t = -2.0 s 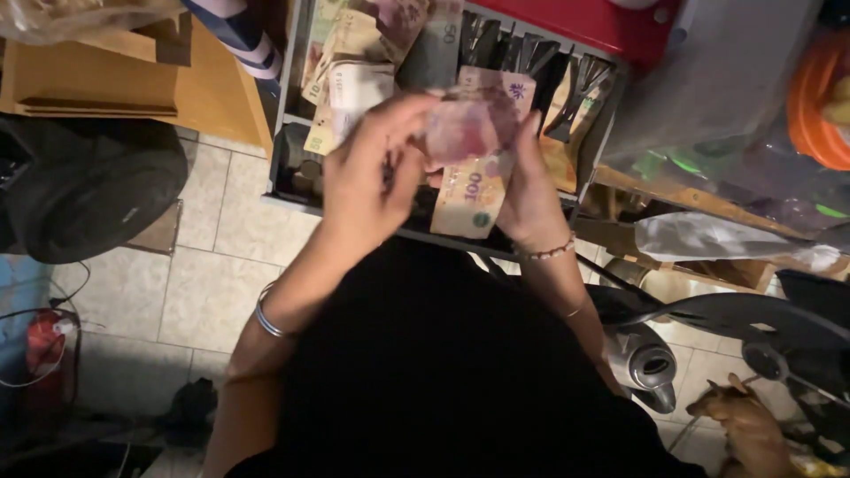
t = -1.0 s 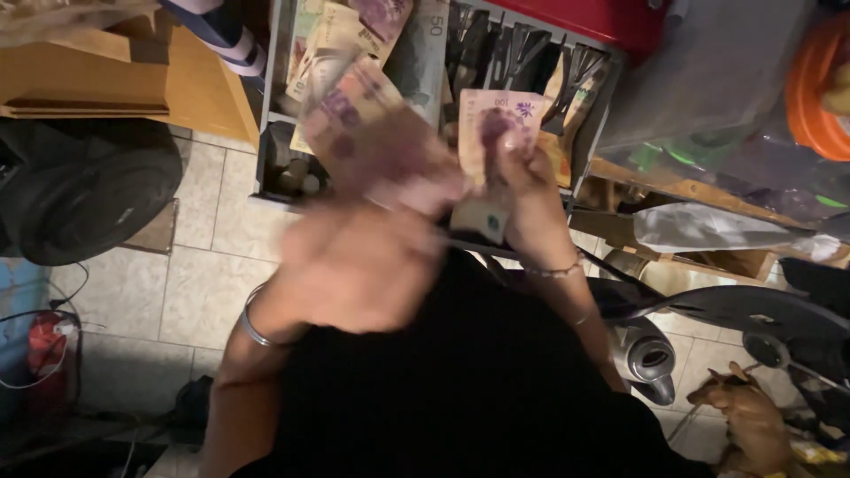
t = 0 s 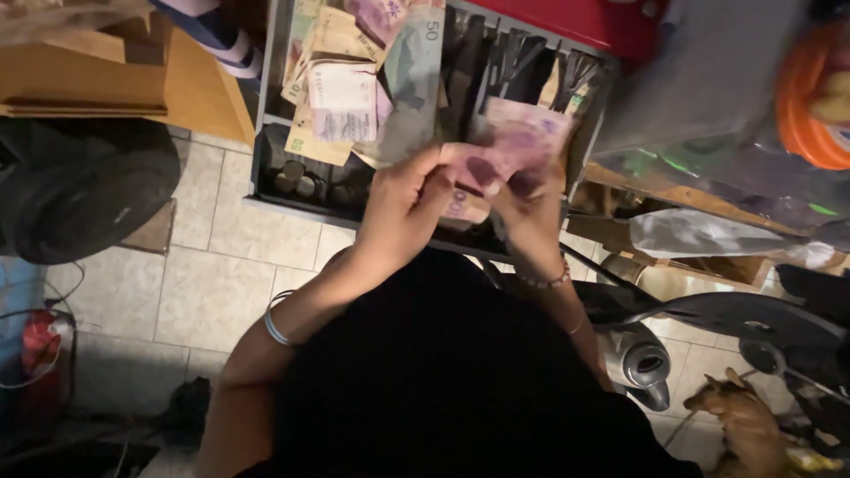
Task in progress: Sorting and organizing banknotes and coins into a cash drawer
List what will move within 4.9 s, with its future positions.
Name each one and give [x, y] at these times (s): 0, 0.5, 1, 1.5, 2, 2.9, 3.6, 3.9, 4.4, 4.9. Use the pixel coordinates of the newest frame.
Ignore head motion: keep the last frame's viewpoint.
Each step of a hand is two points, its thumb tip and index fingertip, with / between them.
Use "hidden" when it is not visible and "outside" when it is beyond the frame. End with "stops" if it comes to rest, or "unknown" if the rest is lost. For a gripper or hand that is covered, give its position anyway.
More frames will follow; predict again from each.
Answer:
bunch of pink 100-peso notes: [511, 153] [533, 157] [531, 144] [522, 115] [531, 117] [511, 118] [548, 126] [515, 138] [476, 136] [488, 153]
pink 100-peso note: [485, 162] [526, 157] [536, 141] [525, 123] hidden hidden hidden hidden hidden hidden
creased pink 100-peso note: [379, 19] [379, 19] [359, 32] [366, 61] [516, 101] [490, 120] hidden hidden hidden hidden
purple and cream 100-peso note: hidden hidden hidden hidden [339, 20] hidden [546, 132] [515, 142] hidden hidden
left hand: [457, 183]/[466, 165] [475, 206]/[472, 176] [337, 30]/[314, 19] [329, 29]/[339, 26] [495, 162]/[468, 87] unknown
right hand: [479, 184]/[491, 165] [561, 142]/[514, 129] [559, 126]/[519, 124] [548, 96]/[494, 77] [543, 107]/[517, 91] [529, 102]/[484, 81] [573, 83]/[526, 103] [511, 115]/[477, 97] [501, 122]/[441, 104] [502, 107]/[448, 127]

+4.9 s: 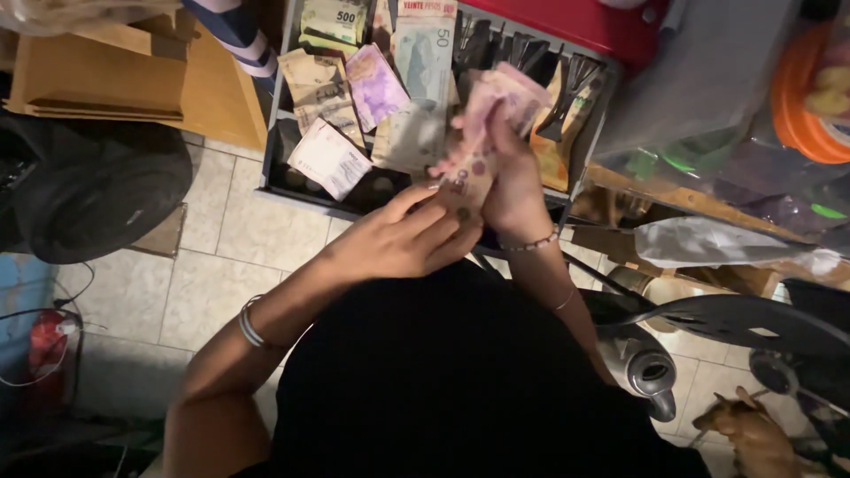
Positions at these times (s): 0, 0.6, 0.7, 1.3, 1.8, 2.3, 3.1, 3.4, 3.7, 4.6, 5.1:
bunch of pink 100-peso notes: [489, 143] [523, 141] [527, 136] [534, 138] [566, 134] [539, 126] [568, 135] [538, 139] [501, 134] [476, 145] [459, 224]
bright violet 100-peso note: [377, 85] [361, 50] [358, 41] [453, 130] [479, 144] [484, 200] [571, 133] [540, 137] [502, 132] [474, 143] [458, 222]
grey 50-peso condor note: [418, 82] [418, 82] [418, 82] [418, 82] [418, 82] [418, 82] [418, 82] [405, 44] [372, 41] [370, 72] [366, 68]
pink 20-peso and tan 10-peso notes: hidden hidden hidden hidden hidden hidden hidden [426, 89] [418, 88] [426, 61] [407, 74]
left hand: [457, 231]/[471, 221] [375, 77]/[346, 32] [388, 69]/[361, 32] [431, 102]/[436, 88] [482, 269]/[480, 225] [466, 178]/[472, 187] [442, 96]/[386, 55] [400, 86]/[371, 31] [388, 78]/[354, 33] [417, 108]/[400, 63] [451, 195]/[481, 172]
right hand: [502, 99]/[450, 119] [503, 123]/[492, 107] [500, 123]/[493, 103] [480, 130]/[495, 127] [502, 126]/[529, 121] [490, 143]/[501, 117] [592, 105]/[551, 101] [531, 115]/[526, 97] [468, 133]/[472, 102] [479, 106]/[447, 125] [440, 250]/[437, 213]

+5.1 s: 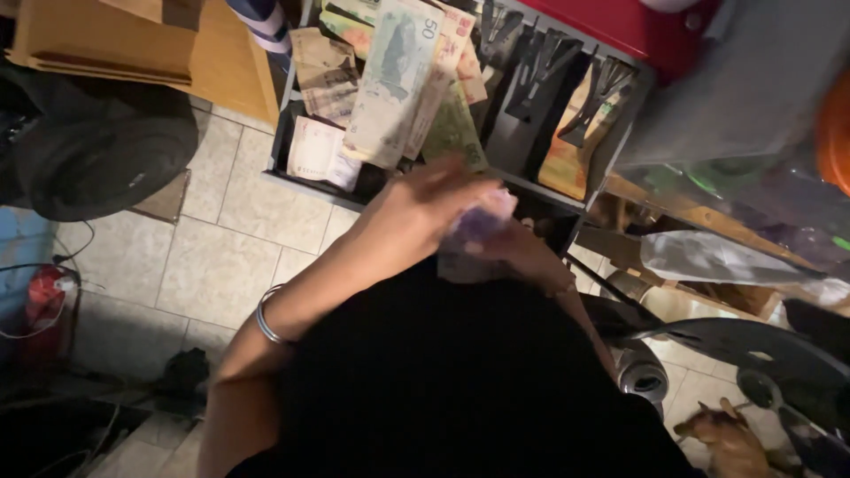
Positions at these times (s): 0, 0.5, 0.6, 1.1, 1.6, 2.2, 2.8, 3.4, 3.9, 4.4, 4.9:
bunch of pink 100-peso notes: [475, 232] [490, 95] [515, 99] [537, 98] [527, 87] stops
bright violet 100-peso note: [475, 232] [481, 96] [504, 100] hidden hidden hidden hidden hidden hidden hidden hidden
grey 50-peso condor note: [393, 80] [393, 80] [393, 80] [393, 80] [399, 49] [366, 77] [397, 118] [395, 98] [431, 89] [454, 87] [461, 100]
worn yellowish 50-peso note: [325, 77] [325, 77] [325, 77] [325, 77] [325, 77] [325, 77] [325, 77] [325, 77] [342, 118] [333, 79] [396, 102]
pink 20-peso and tan 10-peso notes: [441, 73] [441, 73] [441, 73] [441, 73] [441, 73] [439, 105] [318, 37] stops
left hand: [471, 202]/[505, 184] [447, 77]/[458, 39] [467, 65]/[470, 39] [516, 105]/[526, 76] [388, 84]/[345, 14] [381, 96]/[384, 56] [419, 155]/[411, 116] [430, 197]/[418, 152] [344, 104]/[285, 82] [314, 78]/[298, 65] [396, 136]/[361, 56]
right hand: [451, 252]/[450, 213] [541, 159]/[526, 114] [608, 111]/[558, 81] [608, 92]/[567, 77] [521, 114]/[509, 94] [449, 102]/[432, 91] [421, 131]/[408, 115] [403, 110]/[365, 90] [461, 66]/[407, 77] [471, 59]/[428, 70] [414, 138]/[423, 98]

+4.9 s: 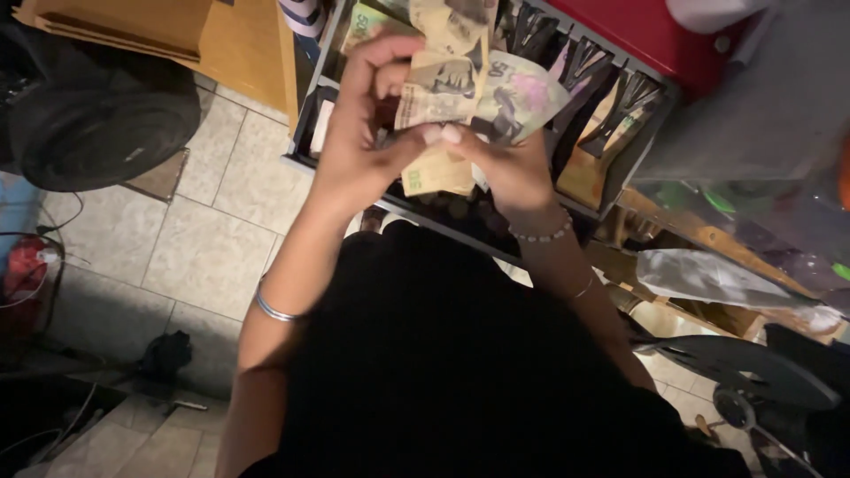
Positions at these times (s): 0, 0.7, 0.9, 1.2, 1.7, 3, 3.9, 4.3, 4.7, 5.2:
grey 50-peso condor note: [515, 104] [400, 160] [352, 158] [327, 164] hidden hidden hidden hidden hidden hidden
worn yellowish 50-peso note: [442, 100] [403, 159] [358, 159] [336, 171] [386, 110] [491, 111] [527, 78] [549, 114] [504, 99] [446, 79]
pink 20-peso and tan 10-peso notes: [415, 29] [415, 29] [415, 29] [470, 73] [594, 123] stops
bunch of blue and cream 50-peso notes: hidden hidden hidden hidden [514, 78] [514, 78] [514, 78] [514, 78] [514, 78] [521, 99]
left hand: [439, 133]/[420, 51] [403, 168]/[382, 108] [343, 158]/[345, 157] [306, 134]/[308, 135] [371, 77]/[337, 42] [468, 105]/[512, 73] [474, 75]/[527, 54] [499, 116]/[551, 55] [448, 72]/[483, 46] [494, 61]/[538, 43]
right hand: [451, 137]/[461, 98] [402, 155]/[410, 155] [419, 158]/[454, 136] [458, 89]/[550, 11] [583, 128]/[659, 95] [542, 31]/[524, 34] [589, 45]/[590, 25] [540, 116]/[529, 67] [593, 151]/[572, 142] [591, 183]/[570, 178]

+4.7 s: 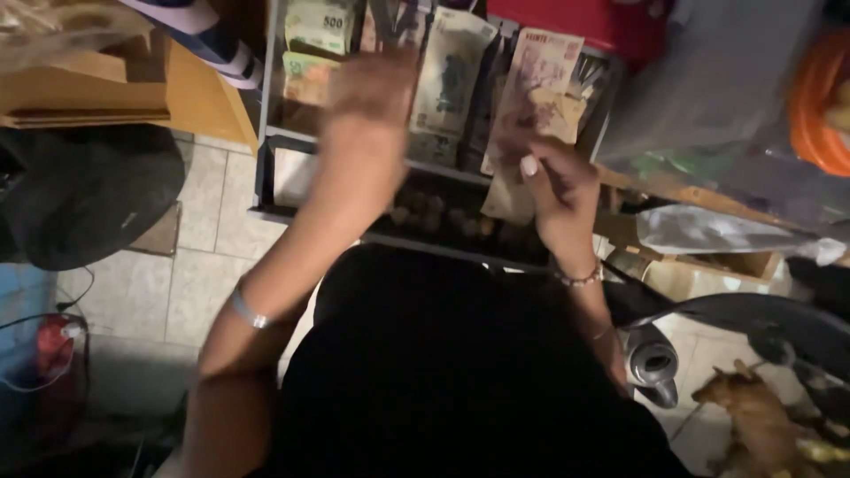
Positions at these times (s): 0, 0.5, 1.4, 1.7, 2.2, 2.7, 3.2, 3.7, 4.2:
worn yellowish 50-peso note: [410, 141] [346, 152] stops
bunch of blue and cream 50-peso notes: [448, 86] [452, 106] [468, 152] [466, 165] [460, 174] [448, 196] [452, 177] [450, 183] [446, 182]
cream 50-peso note: hidden hidden hidden hidden [467, 116] [332, 126] [432, 192] [416, 189] hidden
left hand: [375, 99]/[401, 67] [428, 71]/[464, 45] [433, 121]/[460, 117] [429, 152]/[443, 107] [429, 155]/[401, 120] [311, 111]/[314, 90] [400, 216]/[420, 195] [405, 164]/[396, 158] [404, 181]/[400, 201]
right hand: [526, 151]/[508, 143] [533, 182]/[515, 179] [487, 174]/[484, 128] [443, 168]/[451, 131] [423, 197]/[422, 180] [442, 199]/[432, 182] [487, 155]/[427, 135] [463, 182]/[419, 167] [462, 186]/[427, 176]

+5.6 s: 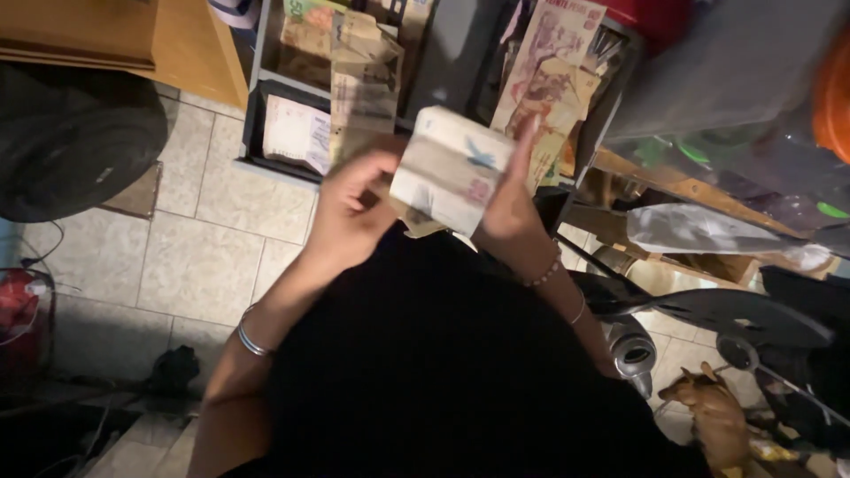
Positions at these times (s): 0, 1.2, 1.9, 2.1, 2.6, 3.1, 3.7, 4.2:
worn yellowish 50-peso note: [364, 90] [364, 90] [364, 90] [382, 80] [413, 136] [448, 132] [429, 120] hidden
bunch of blue and cream 50-peso notes: [449, 179] [550, 173] [481, 140] [490, 134] [478, 132] [436, 149] [415, 116] [453, 43]
left hand: [412, 190]/[412, 171] [343, 134]/[360, 110] [400, 99]/[373, 71] [352, 76]/[321, 41] [383, 97]/[381, 100] [463, 153]/[510, 150] [398, 101]/[406, 84] [450, 52]/[460, 31]
right hand: [426, 199]/[474, 114] [527, 178]/[514, 98] [466, 163]/[470, 126] [498, 119]/[459, 104] [498, 110]/[446, 97] [451, 144]/[417, 136] [413, 173]/[408, 192] [525, 91]/[506, 100]

